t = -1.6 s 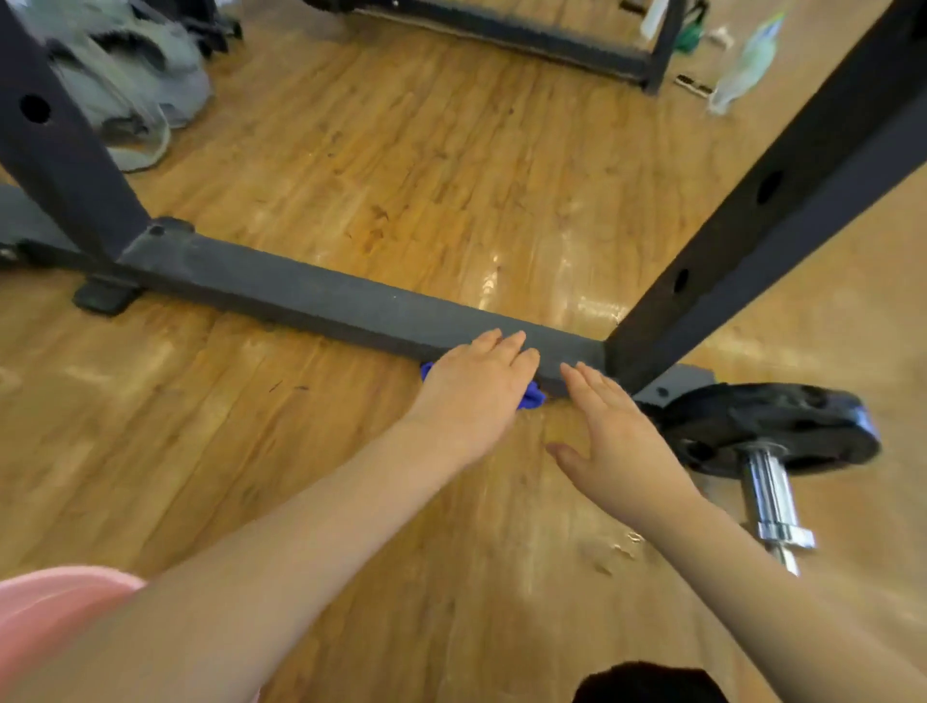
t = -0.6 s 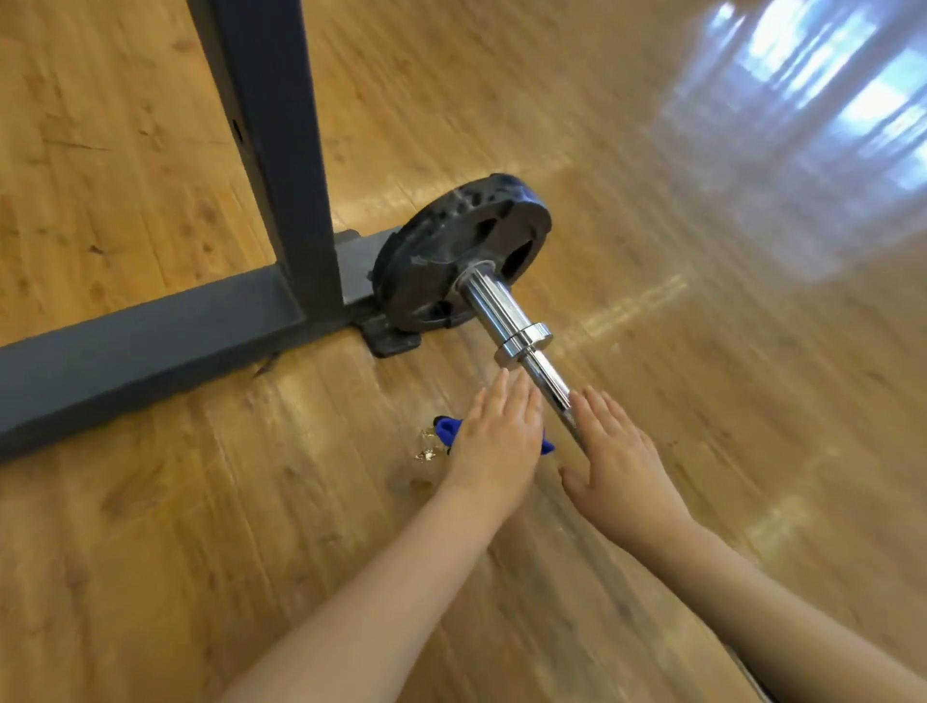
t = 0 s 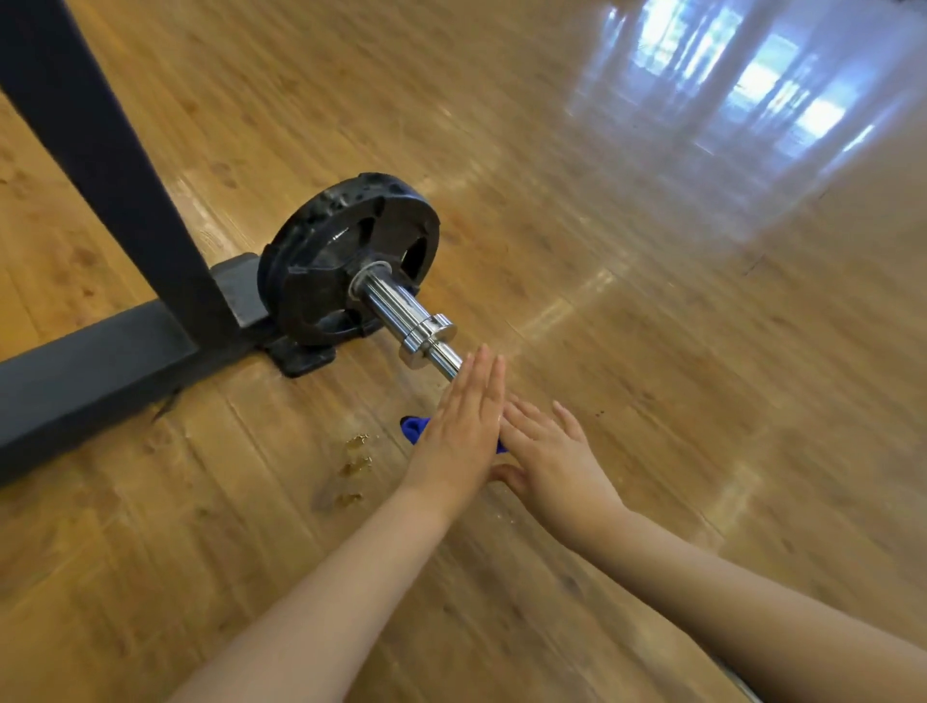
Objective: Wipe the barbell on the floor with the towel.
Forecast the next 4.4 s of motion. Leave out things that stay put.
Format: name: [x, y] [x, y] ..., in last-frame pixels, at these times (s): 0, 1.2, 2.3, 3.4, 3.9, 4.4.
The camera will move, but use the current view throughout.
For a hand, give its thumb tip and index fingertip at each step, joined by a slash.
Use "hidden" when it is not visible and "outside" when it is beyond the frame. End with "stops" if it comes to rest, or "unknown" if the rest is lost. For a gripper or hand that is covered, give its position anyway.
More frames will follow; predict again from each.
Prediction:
blue towel: [420, 431] [485, 448] [488, 437] [484, 428] [488, 405] [498, 414]
chrome barbell with black plates: [452, 365] [493, 405] [594, 513] [581, 503] [590, 509] [592, 516]
left hand: [506, 456]/[487, 345] [475, 381]/[497, 360] [462, 377]/[470, 388] [470, 364]/[483, 351] [476, 359]/[489, 349] [463, 371]/[484, 355]
right hand: [476, 464]/[477, 416] [511, 416]/[505, 390] [510, 443]/[513, 402] [474, 421]/[501, 396] [517, 394]/[510, 363] [515, 422]/[504, 390]

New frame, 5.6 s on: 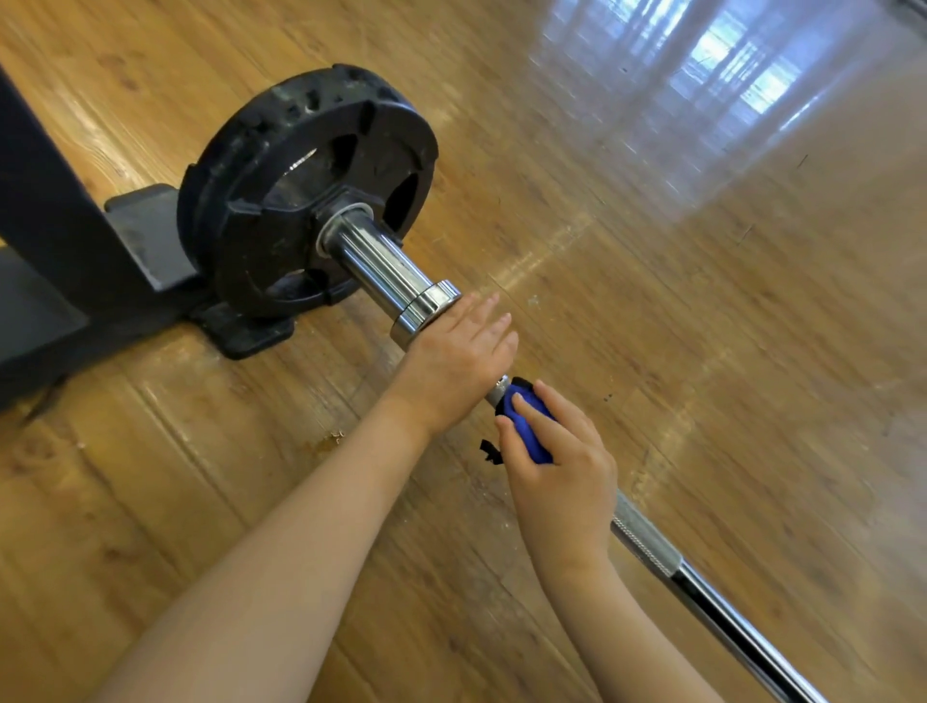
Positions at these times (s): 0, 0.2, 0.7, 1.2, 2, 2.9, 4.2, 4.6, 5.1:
blue towel: [524, 425] [515, 418] [523, 435] [528, 441] [516, 423] [507, 413] [536, 451] stops
left hand: [475, 352]/[485, 346] [450, 385]/[467, 386] [482, 351]/[495, 340] [453, 366]/[478, 363] [458, 370]/[486, 351] [481, 353]/[486, 343] [477, 353]/[472, 356] [477, 355]/[492, 351] [447, 371]/[465, 375]
right hand: [499, 416]/[514, 389] [507, 428]/[509, 384] [518, 451]/[517, 405] [522, 449]/[522, 408] [509, 446]/[512, 398] [499, 427]/[500, 387] [530, 468]/[533, 425] [528, 455]/[520, 418] [531, 446]/[522, 417]

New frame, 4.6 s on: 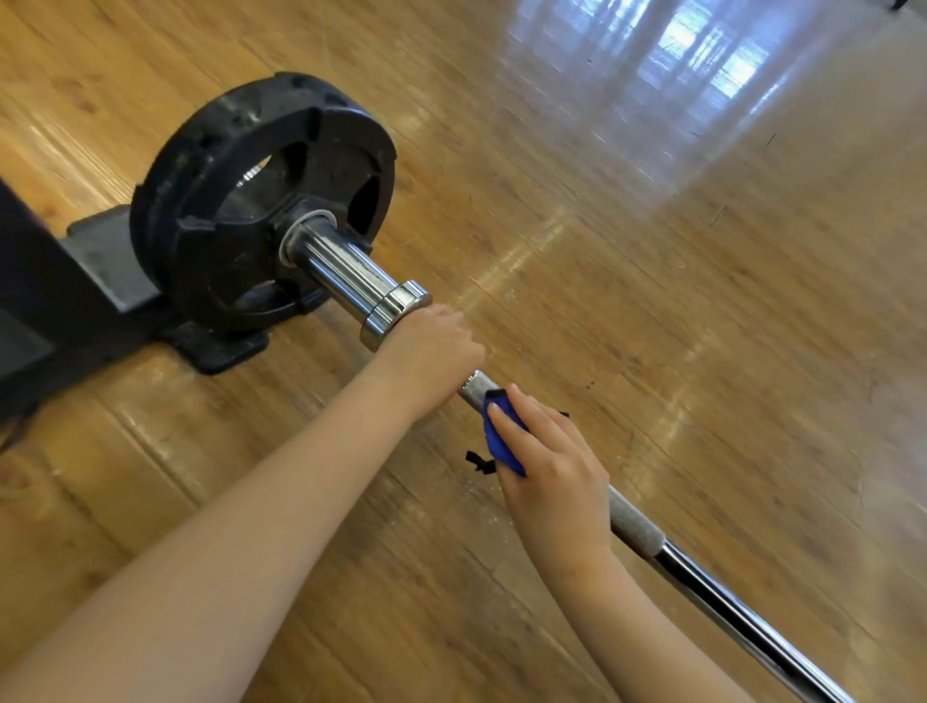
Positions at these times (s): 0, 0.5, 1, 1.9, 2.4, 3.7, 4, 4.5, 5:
blue towel: [503, 436] [507, 440] [524, 454] [496, 428] [512, 433] [545, 464] [527, 454] [526, 447] [539, 460]
chrome barbell with black plates: [636, 526] [637, 525] [646, 534] [632, 521] [643, 531] [662, 549] [647, 535] [647, 535] [657, 545]
left hand: [452, 351]/[468, 347] [424, 370]/[441, 372] [456, 347]/[473, 334] [467, 351]/[483, 335] [460, 367]/[479, 365] [504, 387]/[506, 392] [462, 377]/[478, 363] [486, 392]/[490, 380] [453, 372]/[479, 370]
right hand: [508, 447]/[496, 411] [508, 437]/[498, 409] [517, 456]/[514, 422] [497, 428]/[488, 402] [507, 440]/[503, 408] [538, 470]/[536, 433] [521, 456]/[520, 425] [519, 458]/[518, 426] [532, 464]/[529, 434]

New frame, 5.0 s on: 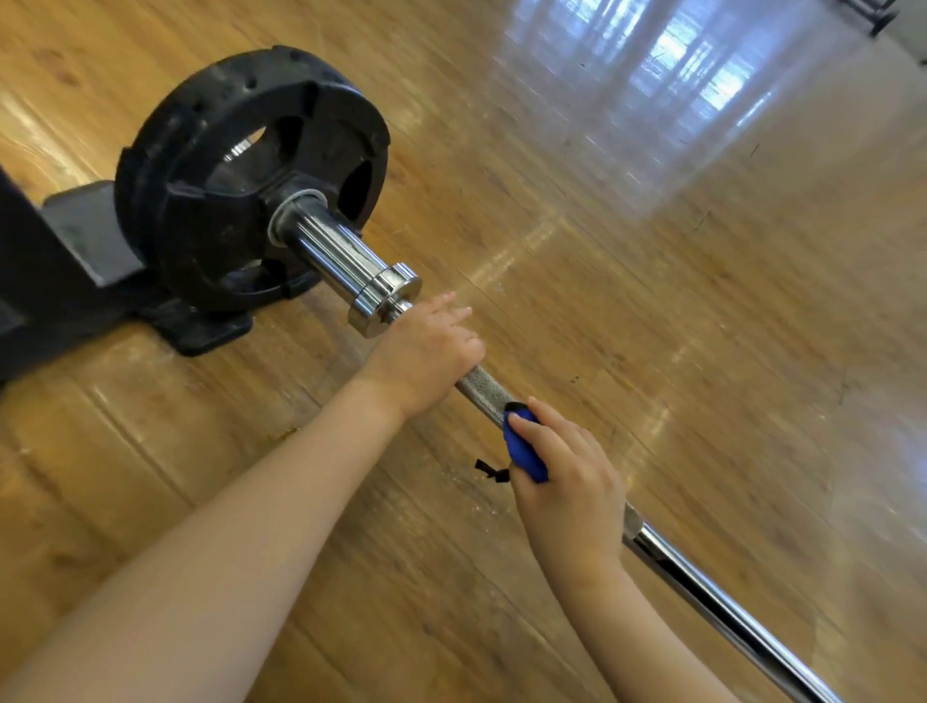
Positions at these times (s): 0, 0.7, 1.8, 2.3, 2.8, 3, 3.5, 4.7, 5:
blue towel: [523, 446] [561, 482] [522, 446] [525, 446] [580, 490] [530, 438] [535, 455] [575, 498] [563, 489]
chrome barbell with black plates: [636, 532] [677, 574] [638, 537] [641, 540] [695, 589] [647, 545] [648, 547] [694, 589] [676, 573]
left hand: [439, 360]/[465, 358] [443, 367]/[471, 347] [454, 374]/[484, 356] [469, 359]/[488, 340] [450, 383]/[463, 384] [474, 362]/[482, 356] [474, 364]/[489, 348] [462, 355]/[475, 351] [463, 362]/[503, 328]
right hand: [515, 451]/[513, 421] [554, 507]/[558, 452] [519, 479]/[522, 421] [522, 464]/[527, 418] [566, 511]/[566, 451] [523, 465]/[519, 407] [530, 489]/[535, 428] [568, 516]/[569, 462] [565, 501]/[563, 457]

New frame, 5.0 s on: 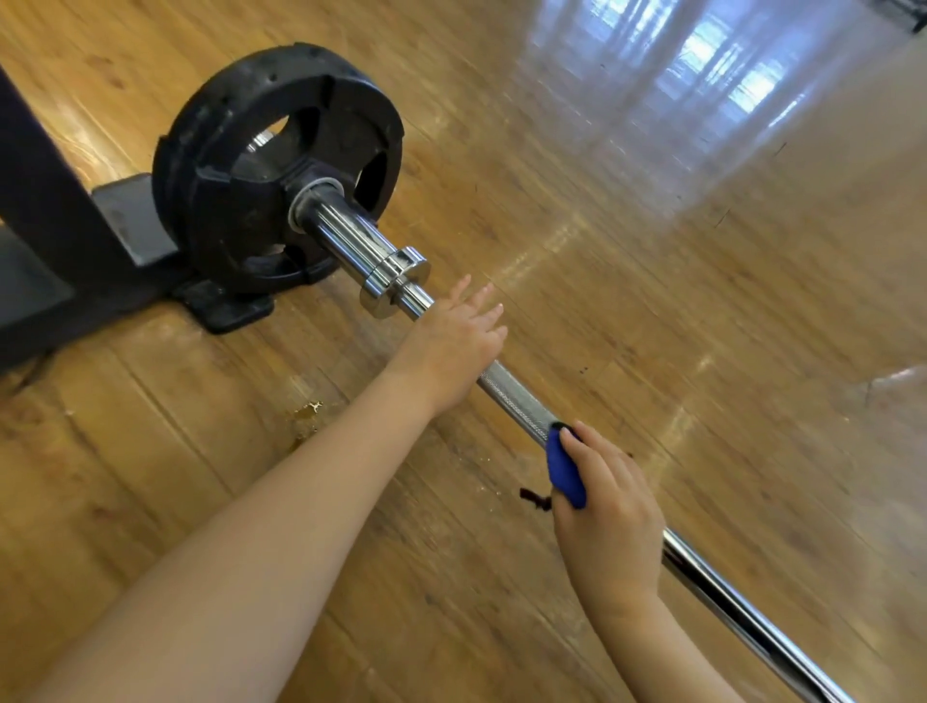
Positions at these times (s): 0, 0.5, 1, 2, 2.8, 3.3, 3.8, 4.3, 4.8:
blue towel: [563, 467] [575, 477] [599, 495] [589, 495] [532, 439] [585, 496] [580, 476] [529, 430] [480, 389]
chrome barbell with black plates: [674, 552] [683, 561] [711, 587] [702, 578] [638, 518] [698, 575] [690, 567] [638, 518] [615, 493]
left hand: [469, 344]/[510, 312] [470, 342]/[506, 309] [475, 347]/[508, 320] [474, 351]/[507, 319] [483, 359]/[496, 342] [479, 363]/[498, 348] [439, 330]/[453, 318] [449, 335]/[470, 334] [456, 326]/[480, 320]
right hand: [565, 479]/[564, 436] [576, 486]/[575, 446] [585, 522]/[591, 463] [580, 514]/[582, 469] [529, 464]/[528, 416] [569, 520]/[583, 468] [571, 495]/[574, 448] [526, 452]/[529, 413] [485, 407]/[485, 380]

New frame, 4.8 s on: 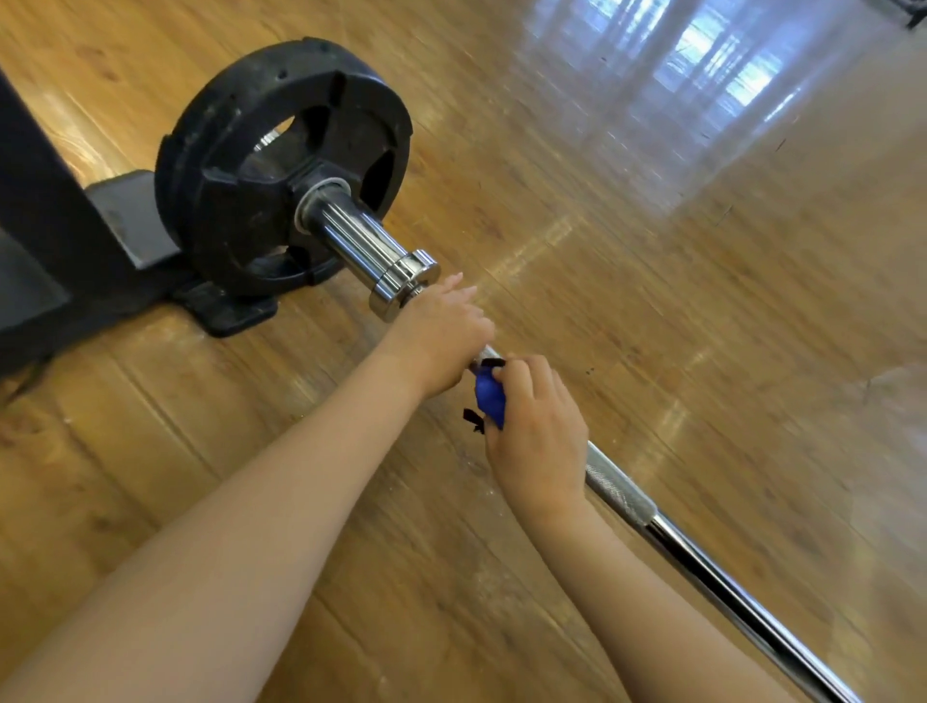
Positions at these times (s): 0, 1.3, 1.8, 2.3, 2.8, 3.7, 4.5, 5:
blue towel: [491, 394] [498, 395] [571, 461] [608, 497] [553, 449] [821, 688] outside outside
chrome barbell with black plates: [629, 499] [624, 495] [669, 538] [722, 589] [672, 540] [709, 588] [701, 589] [710, 596]
left hand: [466, 329]/[489, 322] [465, 331]/[477, 339] [457, 349]/[486, 326] [458, 334]/[491, 298] [474, 343]/[490, 290] [627, 598]/[664, 533] [824, 667]/[818, 651] [848, 683]/[809, 654]
right hand: [496, 412]/[497, 385] [499, 413]/[502, 364] [562, 457]/[570, 422] [595, 491]/[605, 455] [548, 487]/[560, 420] [820, 700]/[826, 630] outside outside

